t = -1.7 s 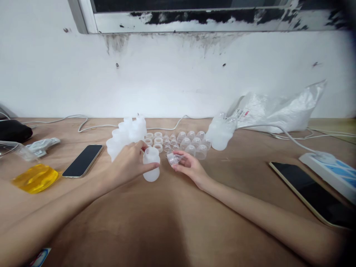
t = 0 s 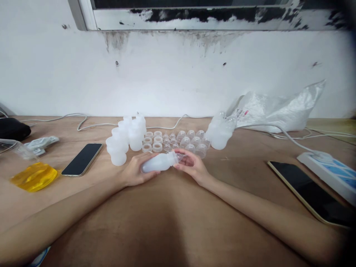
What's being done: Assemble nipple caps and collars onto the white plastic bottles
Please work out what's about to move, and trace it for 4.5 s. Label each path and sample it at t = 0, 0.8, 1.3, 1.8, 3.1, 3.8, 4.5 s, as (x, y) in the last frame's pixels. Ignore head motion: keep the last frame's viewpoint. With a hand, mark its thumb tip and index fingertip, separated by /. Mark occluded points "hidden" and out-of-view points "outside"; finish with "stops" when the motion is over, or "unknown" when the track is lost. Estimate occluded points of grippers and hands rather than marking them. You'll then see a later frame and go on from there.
right hand: (174, 166)/(173, 152) (172, 168)/(171, 146) (171, 163)/(173, 158) (174, 170)/(170, 145) (172, 165)/(173, 160) stops

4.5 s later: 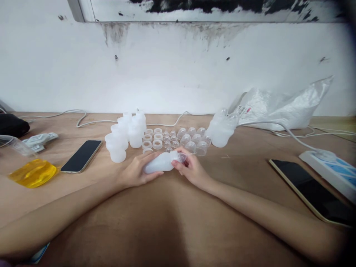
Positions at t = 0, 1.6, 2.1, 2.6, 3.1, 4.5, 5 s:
white plastic bottle: (159, 162) (156, 153) (156, 153) (155, 152) (153, 151) (156, 157) (157, 159)
clear collar with nipple: (177, 156) (171, 145) (170, 145) (170, 144) (169, 146) (173, 153) (175, 156)
clear dome cap: (206, 141) (209, 137) (210, 141) (199, 125) (185, 145) (180, 153) (182, 155)
left hand: (162, 173)/(165, 155) (159, 161)/(156, 147) (159, 162)/(158, 147) (157, 161)/(153, 148) (157, 157)/(154, 147) (158, 163)/(155, 153) (159, 166)/(156, 155)
right hand: (169, 163)/(173, 160) (212, 138)/(205, 134) (210, 144)/(205, 139) (203, 128)/(201, 115) (185, 150)/(182, 137) (182, 159)/(179, 147) (179, 163)/(176, 150)

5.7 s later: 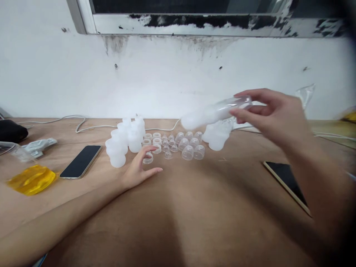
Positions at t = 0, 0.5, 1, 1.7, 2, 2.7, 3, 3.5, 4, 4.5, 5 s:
white plastic bottle: (200, 117) (225, 147) stops
clear collar with nipple: (225, 109) (234, 134) (236, 133) (236, 132) (235, 135) stops
clear dome cap: (238, 105) (239, 130) (240, 129) (240, 124) (238, 131) stops
left hand: (160, 168)/(158, 149) (161, 170)/(162, 158) (160, 169)/(161, 159) (162, 174)/(166, 161) (161, 193)/(169, 164) unknown
right hand: (231, 110)/(234, 97) (231, 136)/(241, 141) (232, 136)/(242, 136) (222, 127)/(233, 110) (175, 178)/(170, 152) unknown

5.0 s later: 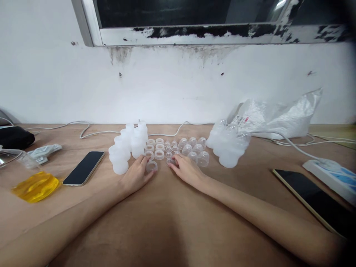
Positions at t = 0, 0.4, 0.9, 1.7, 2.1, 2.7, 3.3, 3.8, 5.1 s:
translucent collar ring: (152, 166) (157, 164) (164, 162) (166, 167) (166, 168) (169, 169) (168, 168) (168, 173) (168, 168)
clear silicone nipple: (171, 162) (171, 170) (175, 162) (169, 167) stops
left hand: (154, 169)/(153, 159) (161, 167)/(158, 161) (168, 168)/(165, 157) (169, 175)/(167, 162) (170, 176)/(166, 163) (172, 177)/(170, 160) (165, 170)/(165, 168) (162, 175)/(164, 173) (167, 165)/(165, 167)
right hand: (172, 164)/(172, 162) (172, 174)/(170, 169) (176, 166)/(173, 159) (174, 168)/(167, 161) (173, 174)/(164, 172) (171, 166)/(168, 162) (169, 172)/(168, 169) (174, 175)/(173, 173) (167, 164)/(168, 164)

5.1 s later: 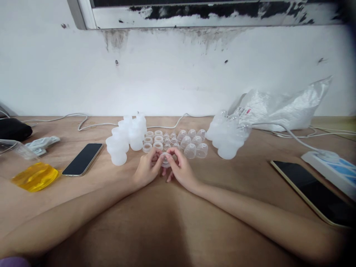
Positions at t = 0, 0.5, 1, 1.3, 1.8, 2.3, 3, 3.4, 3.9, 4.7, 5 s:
translucent collar ring: (166, 159) (168, 157) (167, 160) (167, 161) (166, 162) (166, 164) (168, 171) (168, 169) (165, 160) stops
clear silicone nipple: (166, 159) (168, 157) (166, 155) (167, 156) (166, 157) (166, 159) (167, 166) (165, 164) (165, 160) stops
left hand: (164, 156)/(163, 158) (166, 162)/(164, 156) (162, 165)/(161, 162) (162, 164)/(162, 163) (160, 164)/(160, 163) (161, 165)/(160, 166) (166, 164)/(163, 167) (164, 161)/(161, 166) (165, 161)/(163, 157) stops
right hand: (165, 155)/(166, 156) (168, 160)/(170, 154) (168, 163)/(172, 160) (169, 162)/(171, 161) (171, 162)/(170, 161) (172, 162)/(170, 162) (174, 166)/(167, 168) (171, 163)/(169, 166) (166, 159)/(166, 156) stops

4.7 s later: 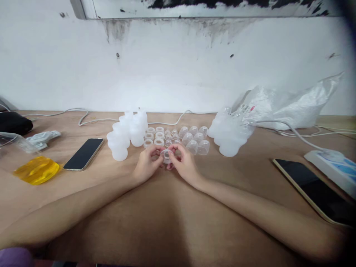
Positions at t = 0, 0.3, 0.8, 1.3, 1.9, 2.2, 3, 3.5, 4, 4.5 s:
translucent collar ring: (166, 156) (166, 157) (165, 155) (176, 155) (175, 156) (176, 154) (177, 154) (174, 156) (174, 155) (176, 158)
clear silicone nipple: (166, 156) (166, 157) (166, 153) (181, 153) (180, 155) (181, 153) (183, 154) (181, 156) (180, 154) hidden
white plastic bottle: (118, 146) (118, 146) (118, 146) (117, 145) (125, 147) (154, 151) (156, 157) stops
left hand: (166, 155)/(166, 152) (166, 155)/(166, 153) (159, 153)/(162, 151) (124, 151)/(107, 134) (131, 155)/(123, 149) (154, 159)/(151, 148) (155, 164)/(158, 150) (155, 166)/(158, 153) (155, 165)/(158, 149) (154, 166)/(158, 153)
right hand: (168, 152)/(168, 151) (167, 155)/(167, 153) (167, 154)/(167, 152) (178, 158)/(175, 149) (177, 160)/(176, 151) (178, 159)/(176, 148) (179, 161)/(178, 147) (176, 164)/(174, 151) (176, 158)/(175, 149) (176, 150)/(174, 156)

